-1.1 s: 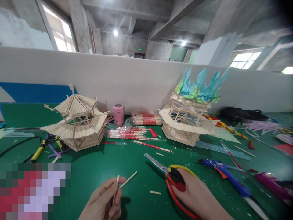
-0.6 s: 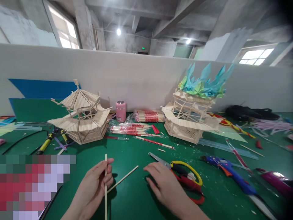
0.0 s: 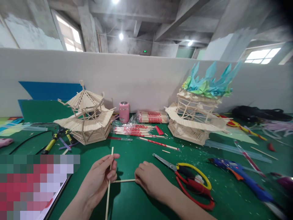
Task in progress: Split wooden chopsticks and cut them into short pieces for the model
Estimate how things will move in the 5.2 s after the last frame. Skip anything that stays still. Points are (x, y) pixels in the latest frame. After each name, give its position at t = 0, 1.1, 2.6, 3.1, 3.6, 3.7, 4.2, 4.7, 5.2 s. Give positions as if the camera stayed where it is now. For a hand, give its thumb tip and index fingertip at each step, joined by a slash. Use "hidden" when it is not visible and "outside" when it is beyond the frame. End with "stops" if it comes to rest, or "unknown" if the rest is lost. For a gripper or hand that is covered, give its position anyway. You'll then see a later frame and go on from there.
wooden chopstick: (109, 185) (128, 177) (131, 176) (139, 180) (139, 181) (140, 182) (139, 184) stops
wooden chopstick: (120, 181) (126, 180) (129, 174) (137, 179) (138, 180) (138, 180) (137, 183) stops
left hand: (117, 154)/(120, 155) (126, 149)/(130, 150) (135, 169)/(137, 174) (140, 179)/(144, 191) (141, 181)/(144, 192) (142, 182)/(145, 194) (142, 179)/(143, 185) (143, 179)/(143, 187) (139, 178)/(141, 184)
right hand: (136, 179)/(137, 180) (127, 170)/(130, 179) (135, 166)/(135, 172) (137, 165)/(135, 175) (137, 165)/(138, 179) (136, 166)/(140, 180) (136, 167)/(137, 179) (134, 167)/(139, 181) (135, 168)/(138, 179)

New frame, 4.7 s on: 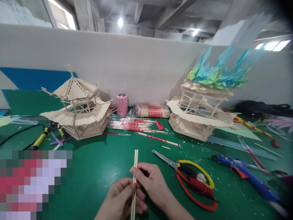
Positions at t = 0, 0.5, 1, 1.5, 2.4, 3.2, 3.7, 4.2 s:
wooden chopstick: (135, 186) (134, 185) (136, 185) (141, 185) (143, 184) (143, 182) (140, 184) (132, 178)
wooden chopstick: (133, 185) (132, 184) (131, 184) (119, 175) (126, 172) (118, 171) stops
left hand: (141, 181)/(141, 188) (137, 179)/(138, 185) (134, 177)/(138, 186) (123, 170)/(123, 175) (122, 169)/(124, 176) (144, 173)/(145, 185) (143, 178)/(147, 187) (137, 171)/(139, 177)
right hand: (131, 167)/(137, 182) (132, 167)/(136, 179) (134, 164)/(140, 176) (139, 162)/(145, 173) (142, 161)/(147, 172) (142, 163)/(144, 174) (137, 167)/(141, 178) (142, 160)/(138, 165)

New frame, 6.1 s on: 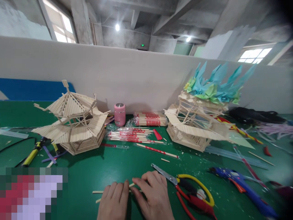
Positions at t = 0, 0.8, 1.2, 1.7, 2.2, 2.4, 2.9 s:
wooden chopstick: (117, 193) (138, 198) (131, 195) (126, 197) (125, 195) (126, 193) (126, 192)
left hand: (122, 193)/(127, 182) (141, 197)/(144, 203) (133, 193)/(135, 201) (129, 185)/(130, 192) (127, 185)/(129, 194) stops
right hand: (133, 187)/(132, 181) (137, 174)/(132, 172) outside/(143, 164) outside/(135, 175) outside/(134, 174) outside/(130, 175) (130, 219)/(132, 178)

